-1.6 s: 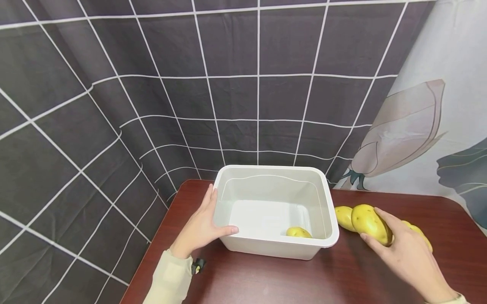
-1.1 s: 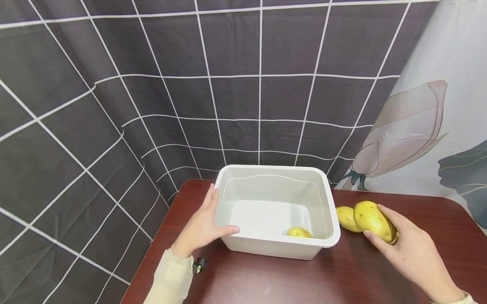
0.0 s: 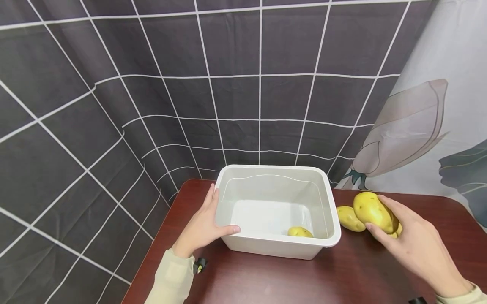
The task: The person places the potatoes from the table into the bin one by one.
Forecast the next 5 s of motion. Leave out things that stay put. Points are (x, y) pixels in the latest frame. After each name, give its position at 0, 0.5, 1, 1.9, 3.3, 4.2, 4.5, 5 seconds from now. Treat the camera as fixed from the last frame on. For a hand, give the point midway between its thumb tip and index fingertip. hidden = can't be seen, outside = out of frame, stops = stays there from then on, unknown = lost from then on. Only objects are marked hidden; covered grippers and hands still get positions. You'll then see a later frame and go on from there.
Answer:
yellow potato: (374, 212) (371, 209) (365, 207) (352, 203) (331, 207) (320, 211) (318, 213) (313, 215)
right hand: (377, 211) (374, 208) (369, 206) (352, 202) (330, 206) (320, 210) (318, 211) (312, 213)

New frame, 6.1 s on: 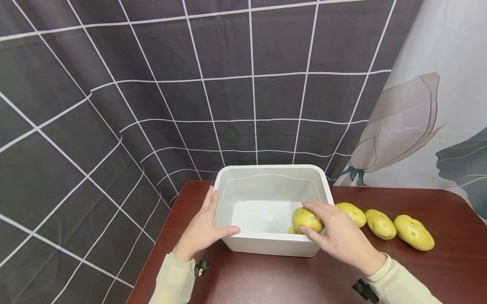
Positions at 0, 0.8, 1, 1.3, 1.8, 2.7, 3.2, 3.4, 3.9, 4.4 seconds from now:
yellow potato: (307, 220) (253, 228) stops
right hand: (306, 217) (310, 214) (312, 214) (318, 212) (327, 210) (348, 209) (362, 212) (366, 212) (380, 213) (388, 214)

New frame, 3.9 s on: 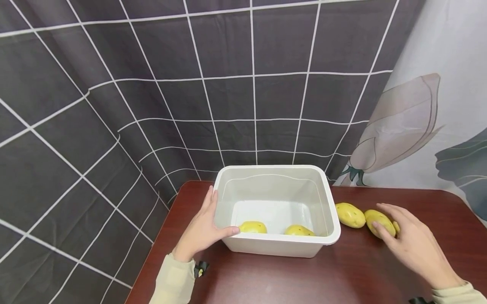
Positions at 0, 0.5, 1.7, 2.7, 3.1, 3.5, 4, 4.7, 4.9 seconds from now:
right hand: (380, 213) (388, 214) (405, 221) (410, 221) (415, 220) (415, 219) (414, 221) (414, 226) (414, 226)

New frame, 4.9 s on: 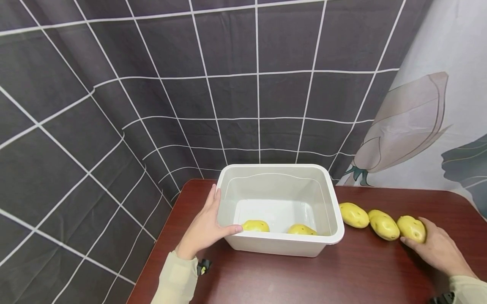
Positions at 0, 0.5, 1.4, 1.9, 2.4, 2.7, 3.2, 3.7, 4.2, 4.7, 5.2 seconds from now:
large yellow potato: (412, 230) (415, 229) (417, 227) (411, 221) (406, 218) (403, 216) (401, 215) (397, 214) (394, 212) (389, 212) (385, 210)
right hand: (419, 227) (422, 227) (424, 222) (419, 217) (411, 214) (408, 211) (405, 210) (401, 209) (398, 207) (393, 207) (387, 206)

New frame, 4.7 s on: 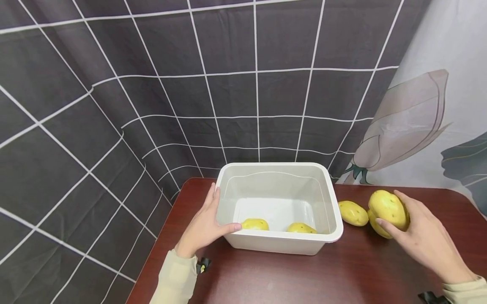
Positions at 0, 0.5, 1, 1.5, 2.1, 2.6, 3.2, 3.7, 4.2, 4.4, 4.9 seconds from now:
large yellow potato: (388, 210) (383, 209) (379, 207) (374, 205) (367, 203) (363, 201) (356, 201) (351, 200) (343, 200) (340, 200) (334, 201)
right hand: (392, 206) (386, 204) (381, 204) (376, 201) (370, 199) (366, 199) (357, 199) (351, 199) (343, 199) (340, 200) (334, 200)

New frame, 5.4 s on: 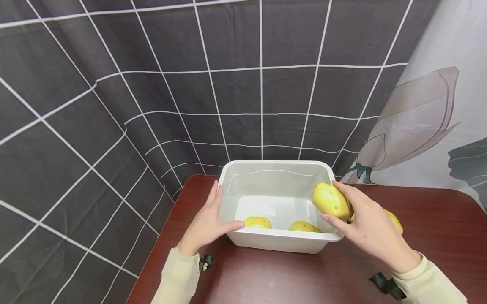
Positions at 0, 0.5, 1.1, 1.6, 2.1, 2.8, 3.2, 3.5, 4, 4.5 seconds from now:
large yellow potato: (332, 201) (324, 203) (315, 205) (310, 209) (307, 212) (288, 218) stops
right hand: (332, 201) (325, 202) (316, 204) (310, 209) (308, 211) (314, 208) (321, 206) (330, 204) (345, 201) (357, 202)

